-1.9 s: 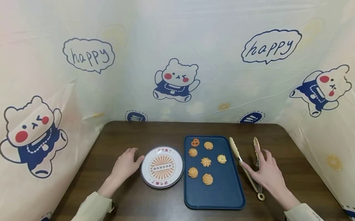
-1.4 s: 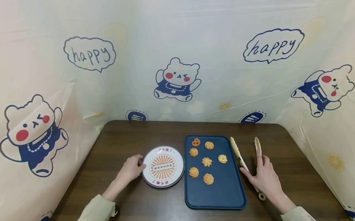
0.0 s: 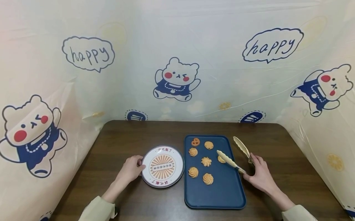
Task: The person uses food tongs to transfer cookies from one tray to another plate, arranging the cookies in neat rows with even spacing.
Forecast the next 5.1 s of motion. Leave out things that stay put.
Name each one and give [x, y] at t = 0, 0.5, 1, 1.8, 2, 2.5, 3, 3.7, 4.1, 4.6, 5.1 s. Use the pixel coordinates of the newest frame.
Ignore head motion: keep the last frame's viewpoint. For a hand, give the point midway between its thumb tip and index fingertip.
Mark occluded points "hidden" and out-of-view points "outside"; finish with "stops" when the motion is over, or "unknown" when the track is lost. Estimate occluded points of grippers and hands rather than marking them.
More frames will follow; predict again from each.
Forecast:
metal tongs with cream tips: [246, 165] [246, 165] [251, 161] [251, 162] [251, 163] [238, 156] [218, 150] [189, 148] [182, 150] stops
pale yellow round cookie: [221, 160] [221, 160] [221, 160] [221, 160] [222, 159] [210, 153] [191, 149] [165, 152] [160, 154] stops
right hand: [242, 164] [239, 162] [240, 159] [239, 162] [238, 162] [226, 156] [205, 150] [178, 150] [171, 152] stops

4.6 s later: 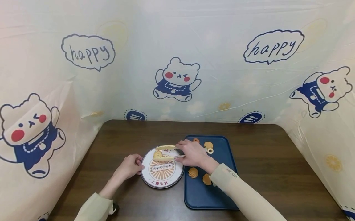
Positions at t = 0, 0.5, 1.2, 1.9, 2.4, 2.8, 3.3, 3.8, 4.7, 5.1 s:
metal tongs with cream tips: [181, 152] [181, 152] [204, 146] [228, 150] [231, 154] [231, 155] [231, 156] [231, 155] [211, 152] [199, 155]
golden round cookie: [209, 145] [209, 145] [209, 145] [209, 145] [209, 145] [209, 145] [209, 145] [208, 145] [187, 144] [175, 149]
right hand: [170, 153] [171, 153] [193, 146] [217, 147] [221, 152] [222, 153] [222, 153] [221, 153] [201, 151] [188, 155]

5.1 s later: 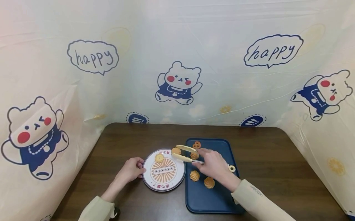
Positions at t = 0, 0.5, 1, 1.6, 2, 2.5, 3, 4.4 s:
metal tongs with cream tips: [200, 158] [194, 162] [194, 162] [196, 162] [202, 163] [221, 169] [232, 175] [233, 176]
golden round cookie: [176, 152] [171, 157] stops
right hand: [189, 158] [183, 162] [183, 162] [184, 162] [191, 162] [209, 167] [221, 172] [222, 174]

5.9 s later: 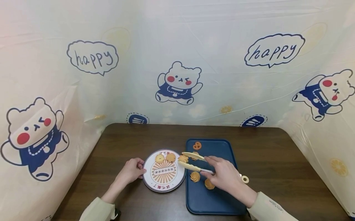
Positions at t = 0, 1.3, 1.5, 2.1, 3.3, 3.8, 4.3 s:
metal tongs with cream tips: [210, 167] [179, 171] [178, 171] [178, 171] [212, 175] [231, 187] [238, 193]
star-shaped cookie: [184, 160] [154, 169] stops
right hand: [197, 166] [166, 172] [165, 172] [165, 171] [200, 175] [216, 185] [223, 192]

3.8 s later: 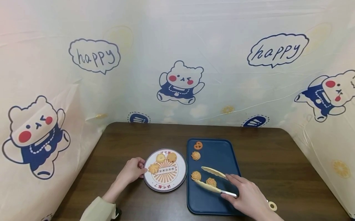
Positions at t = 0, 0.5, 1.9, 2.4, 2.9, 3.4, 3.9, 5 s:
metal tongs with cream tips: [232, 187] [240, 194] [242, 196] [242, 195] [234, 186] [209, 173] [194, 170] [190, 169]
swirl cookie: [211, 183] [211, 183] [211, 183] [211, 182] [204, 173] [182, 166] [170, 165] [166, 166]
right hand: [217, 186] [224, 192] [226, 196] [226, 194] [220, 183] [196, 172] [183, 170] [178, 171]

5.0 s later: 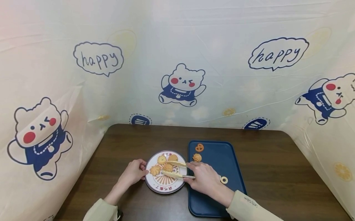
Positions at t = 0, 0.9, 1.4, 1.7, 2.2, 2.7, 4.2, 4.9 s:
metal tongs with cream tips: [191, 171] [194, 169] [208, 172] [217, 180] [226, 188] [226, 189] [226, 187] [213, 176]
swirl cookie: [197, 179] [197, 179] [197, 179] [197, 179] [197, 179] [197, 179] [197, 176] [186, 168]
right hand: [179, 173] [182, 170] [196, 172] [205, 178] [213, 187] [213, 188] [212, 185] [201, 176]

